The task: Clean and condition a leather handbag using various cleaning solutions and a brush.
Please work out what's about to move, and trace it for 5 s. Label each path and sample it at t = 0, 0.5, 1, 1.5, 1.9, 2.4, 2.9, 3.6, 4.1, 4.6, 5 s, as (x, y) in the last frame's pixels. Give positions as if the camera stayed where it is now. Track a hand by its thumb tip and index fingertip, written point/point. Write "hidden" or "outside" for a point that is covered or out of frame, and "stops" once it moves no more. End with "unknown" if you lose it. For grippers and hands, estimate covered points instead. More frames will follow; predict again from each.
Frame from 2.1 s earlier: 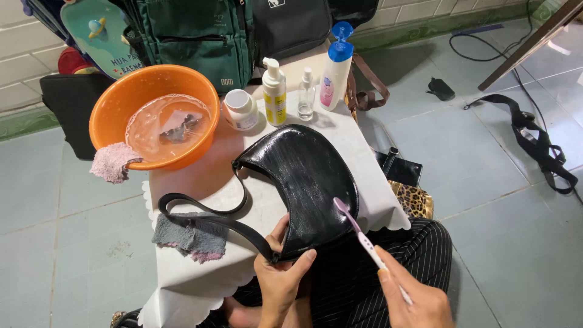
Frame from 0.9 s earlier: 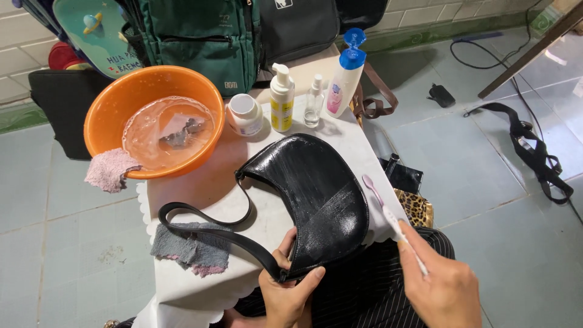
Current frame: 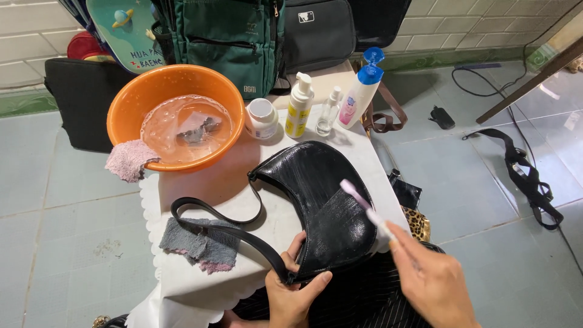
black leather handbag: (331, 204) (332, 201) (332, 202) (333, 204) (332, 203) (332, 205) (332, 205) (332, 195) (332, 190) (332, 197) (326, 205)
pink and white toothbrush: (381, 224) (353, 244) (350, 232) (371, 204) (343, 224) (335, 221) (354, 192) (311, 205) (311, 196) (295, 204) (351, 176)
right hand: (392, 246)/(393, 223) (374, 265)/(365, 238) (364, 256)/(357, 227) (381, 223)/(379, 199) (361, 248)/(352, 223) (351, 243)/(341, 216) (365, 214)/(358, 189) (324, 219)/(314, 200) (321, 212)/(317, 195) (305, 221)/(301, 203) (355, 191)/(353, 175)

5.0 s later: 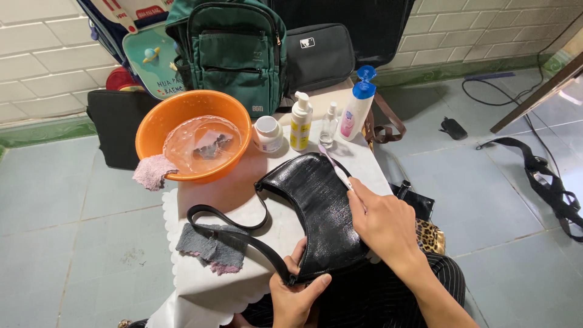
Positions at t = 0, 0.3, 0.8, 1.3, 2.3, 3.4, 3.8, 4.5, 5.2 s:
pink and white toothbrush: (346, 180) (341, 186) (359, 200) (380, 232) (376, 296) (334, 316) (367, 306) (383, 296) (339, 291)
right hand: (350, 194)/(349, 180) (347, 200)/(345, 186) (369, 215)/(368, 199) (390, 255)/(391, 229) (393, 327)/(384, 303) outside/(354, 313) outside/(378, 308) (390, 323)/(393, 297) (356, 317)/(350, 287)

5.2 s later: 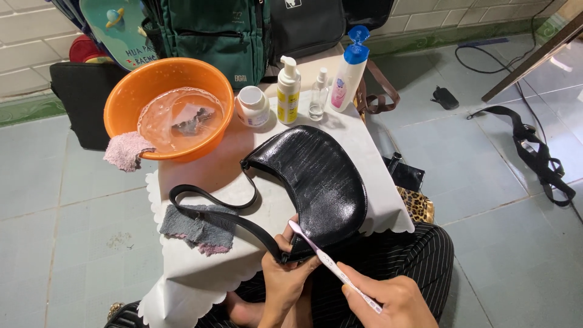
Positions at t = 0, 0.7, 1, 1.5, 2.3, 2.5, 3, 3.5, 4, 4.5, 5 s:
black leather handbag: (322, 186) (320, 183) (321, 184) (326, 189) (321, 194) (323, 194) (314, 210) stops
pink and white toothbrush: (332, 266) (381, 240) (379, 255) (389, 238) (363, 218) (343, 249) (369, 198) (370, 196) (342, 217) (351, 215) (366, 201)
left hand: (321, 257)/(294, 253) (318, 254)/(290, 250) (318, 255)/(290, 250) (319, 262)/(291, 254) (255, 213)/(255, 205) (296, 238)/(256, 185) (275, 247)/(249, 175) (270, 236)/(261, 192) (267, 236)/(261, 194) stops
right hand: (350, 290)/(343, 262) (388, 278)/(382, 252) (394, 286)/(388, 256) (399, 263)/(396, 234) (377, 237)/(371, 215) (367, 270)/(348, 248) (381, 215)/(376, 192) (382, 211)/(377, 189) (360, 233)/(350, 213) (367, 233)/(358, 209) (373, 217)/(370, 194)

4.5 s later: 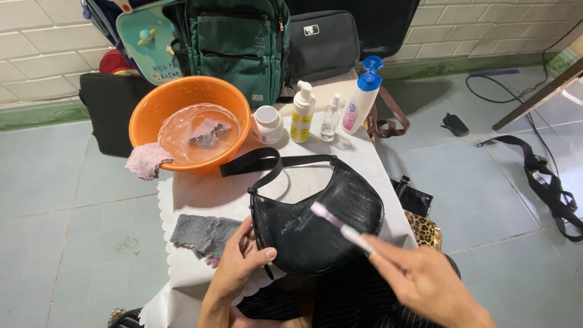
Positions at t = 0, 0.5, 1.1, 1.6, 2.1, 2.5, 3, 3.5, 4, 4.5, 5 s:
pink and white toothbrush: (358, 240) (373, 227) (338, 258) (341, 242) (342, 242) (323, 261) (326, 252) (330, 240) (321, 247) (300, 255) (305, 262)
left hand: (274, 252)/(269, 213) (272, 252)/(268, 214) (272, 252)/(263, 206) (272, 254)/(262, 207) stops
right hand: (374, 259)/(365, 233) (381, 243)/(378, 220) (359, 284)/(351, 254) (351, 261)/(347, 237) (349, 261)/(346, 239) (336, 287)/(330, 255) (334, 275)/(329, 246) (339, 264)/(332, 237) (327, 269)/(322, 240) (316, 285)/(306, 253) (322, 292)/(313, 259)

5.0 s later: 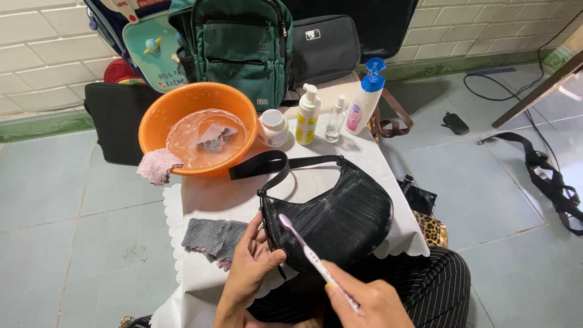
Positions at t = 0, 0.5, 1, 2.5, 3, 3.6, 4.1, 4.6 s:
pink and white toothbrush: (316, 261) (320, 272) (328, 267) (406, 252) (410, 274) (403, 250) (367, 243) (377, 195)
right hand: (333, 289)/(324, 258) (337, 300)/(327, 268) (344, 298)/(333, 265) (419, 276)/(420, 255) (425, 305)/(416, 274) (419, 275)/(412, 245) (387, 263)/(373, 239) (389, 214)/(385, 196)

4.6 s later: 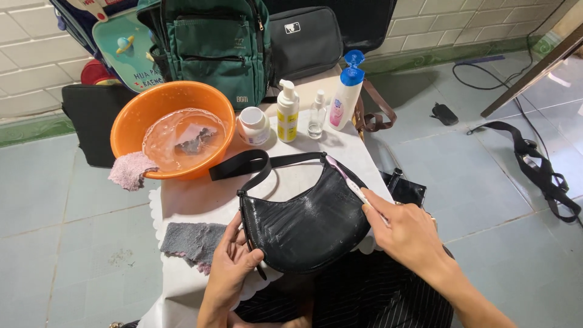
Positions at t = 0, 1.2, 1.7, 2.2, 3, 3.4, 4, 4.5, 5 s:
pink and white toothbrush: (357, 190) (369, 211) (360, 202) (354, 196) (354, 216) (291, 256) (320, 260) (308, 262) (311, 283)
right hand: (369, 209)/(365, 191) (381, 229)/(377, 208) (369, 220)/(365, 200) (367, 216)/(362, 195) (362, 238)/(358, 215) (309, 285)/(300, 255) (337, 285)/(327, 254) (325, 285)/(313, 255) (334, 310)/(319, 276)

